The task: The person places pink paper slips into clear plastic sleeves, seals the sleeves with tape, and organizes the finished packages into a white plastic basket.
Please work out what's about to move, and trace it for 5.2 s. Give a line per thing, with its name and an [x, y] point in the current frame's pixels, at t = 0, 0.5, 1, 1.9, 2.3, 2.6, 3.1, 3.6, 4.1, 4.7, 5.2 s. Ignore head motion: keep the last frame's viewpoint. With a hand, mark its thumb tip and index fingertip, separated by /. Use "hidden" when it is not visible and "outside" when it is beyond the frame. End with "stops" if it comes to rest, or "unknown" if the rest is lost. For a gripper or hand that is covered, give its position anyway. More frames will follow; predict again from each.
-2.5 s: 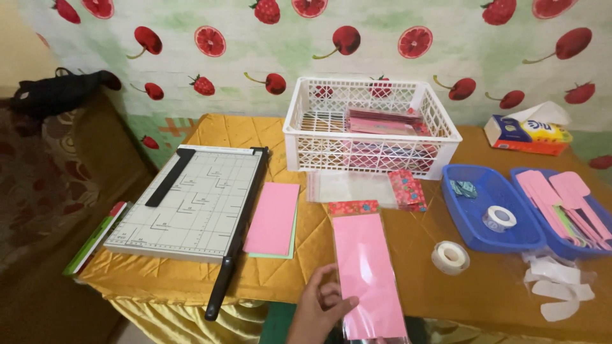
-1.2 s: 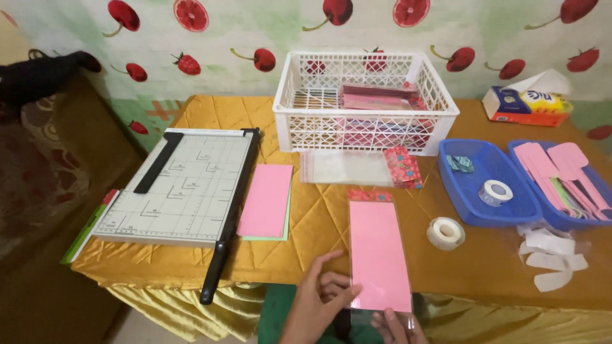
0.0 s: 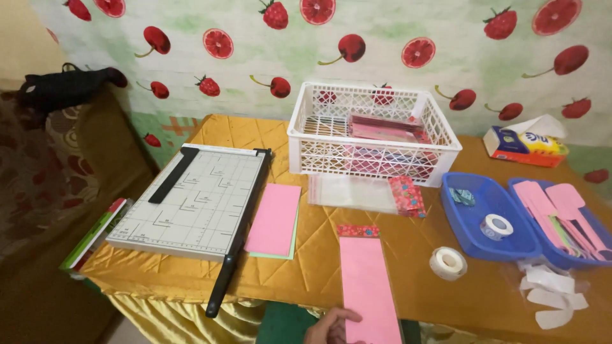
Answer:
clear sleeve with pink paper and red patterned header: [367, 287] [371, 285] [376, 285] [367, 278] [372, 267] [366, 256] [366, 260] [359, 248] stops
left hand: [368, 341]/[358, 322] [368, 340]/[362, 317] [364, 328]/[363, 304] [337, 333]/[343, 315] [363, 283]/[363, 285] [366, 283]/[362, 260] [361, 275]/[349, 234] [349, 251]/[352, 237] [397, 199]/[388, 214] [472, 188]/[469, 187] [462, 191]/[464, 195]

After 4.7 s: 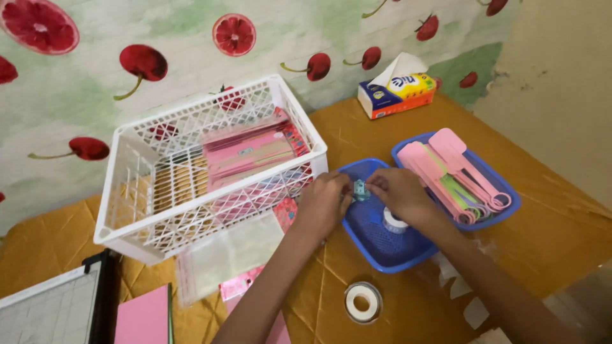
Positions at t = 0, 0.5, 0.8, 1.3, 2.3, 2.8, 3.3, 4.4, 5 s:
clear sleeve with pink paper and red patterned header: [260, 319] [260, 319] [260, 319] [260, 319] [260, 319] [260, 319] [272, 339] [272, 330] [268, 319]
small teal label: hidden hidden hidden [363, 194] outside outside outside outside outside
left hand: [350, 193]/[347, 192] [349, 185]/[353, 188] [349, 186]/[353, 188] [357, 192]/[362, 188] outside outside outside outside outside
right hand: [368, 186]/[368, 188] [370, 190]/[368, 191] [371, 187]/[369, 189] [365, 188]/[355, 180] outside unknown

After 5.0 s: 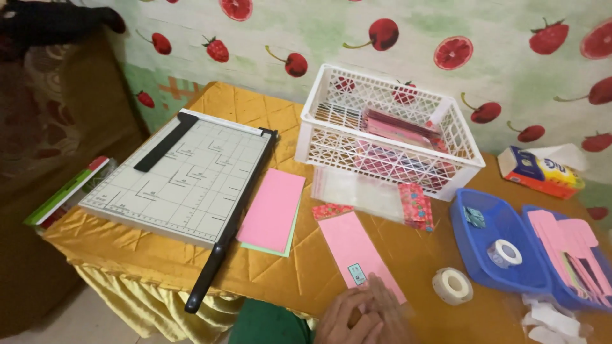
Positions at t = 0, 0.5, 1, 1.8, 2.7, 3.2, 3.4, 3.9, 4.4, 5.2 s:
clear sleeve with pink paper and red patterned header: [356, 254] [347, 250] [357, 267] [363, 281] [364, 281] [365, 280] [365, 279] [367, 279] [367, 278] [367, 272]
small teal label: [357, 274] [340, 254] [351, 269] [348, 275] [350, 274] [353, 276] [355, 278] [348, 279] [346, 277] [349, 263]
left hand: [380, 314]/[378, 315] [370, 313]/[366, 312] [334, 285]/[332, 269] [339, 284]/[342, 260] [335, 256]/[341, 247] [334, 256]/[341, 247] [333, 256]/[341, 246] [333, 255]/[340, 247] [333, 254]/[340, 248] [350, 255]/[350, 238]
right hand: [363, 305]/[364, 289] [355, 302]/[343, 274] [356, 319]/[354, 287] [346, 327]/[346, 299] [357, 323]/[351, 295] [353, 323]/[354, 293] outside/[355, 291] outside/[354, 291] outside/[348, 293] unknown

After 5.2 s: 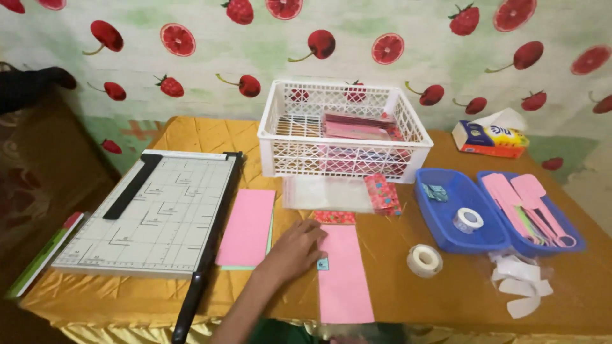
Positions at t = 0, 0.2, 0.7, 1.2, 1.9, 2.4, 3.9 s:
cream sticker roll with loose backing strip: [424, 261] [424, 261] [424, 261] [425, 267] [405, 267] [405, 273] [416, 273]
left hand: [325, 256]/[323, 240] [325, 246]/[327, 232] [373, 226]/[362, 235] [411, 268]/[425, 264] [410, 287]/[408, 275] [412, 291]/[411, 279] [403, 290]/[411, 273]

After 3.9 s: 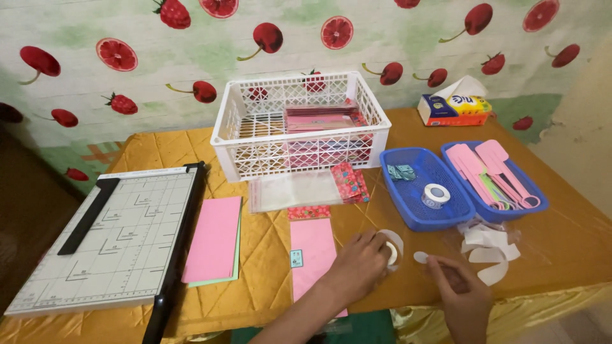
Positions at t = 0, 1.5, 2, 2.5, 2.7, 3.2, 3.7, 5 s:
small round white sticker: [421, 257] [302, 235] [300, 207] [301, 204] [297, 209] [298, 216] [298, 224] [296, 223]
left hand: [378, 271]/[384, 253] [292, 234]/[294, 233] [292, 204]/[291, 208] [295, 204]/[294, 209] [292, 207]/[291, 212] [292, 211]/[292, 215] [293, 223]/[291, 227] [293, 221]/[290, 225]
right hand: [431, 262]/[432, 260] [310, 240]/[309, 220] [311, 214]/[317, 203] [309, 202]/[308, 199] [312, 207]/[310, 206] [305, 219]/[305, 223] [303, 224]/[302, 227] [300, 224]/[304, 225]

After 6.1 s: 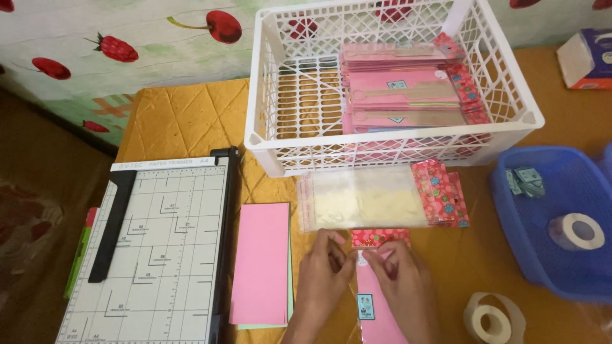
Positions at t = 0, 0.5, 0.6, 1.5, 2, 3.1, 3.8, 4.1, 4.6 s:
left hand: [357, 252]/[344, 245] [355, 255]/[342, 243] [360, 255]/[343, 244] outside/[352, 314] outside [352, 317]/[345, 330] [347, 316]/[345, 312] outside outside/[354, 341]
right hand: [367, 255]/[381, 260] [367, 250]/[379, 255] [366, 252]/[379, 255] outside outside outside outside outside outside

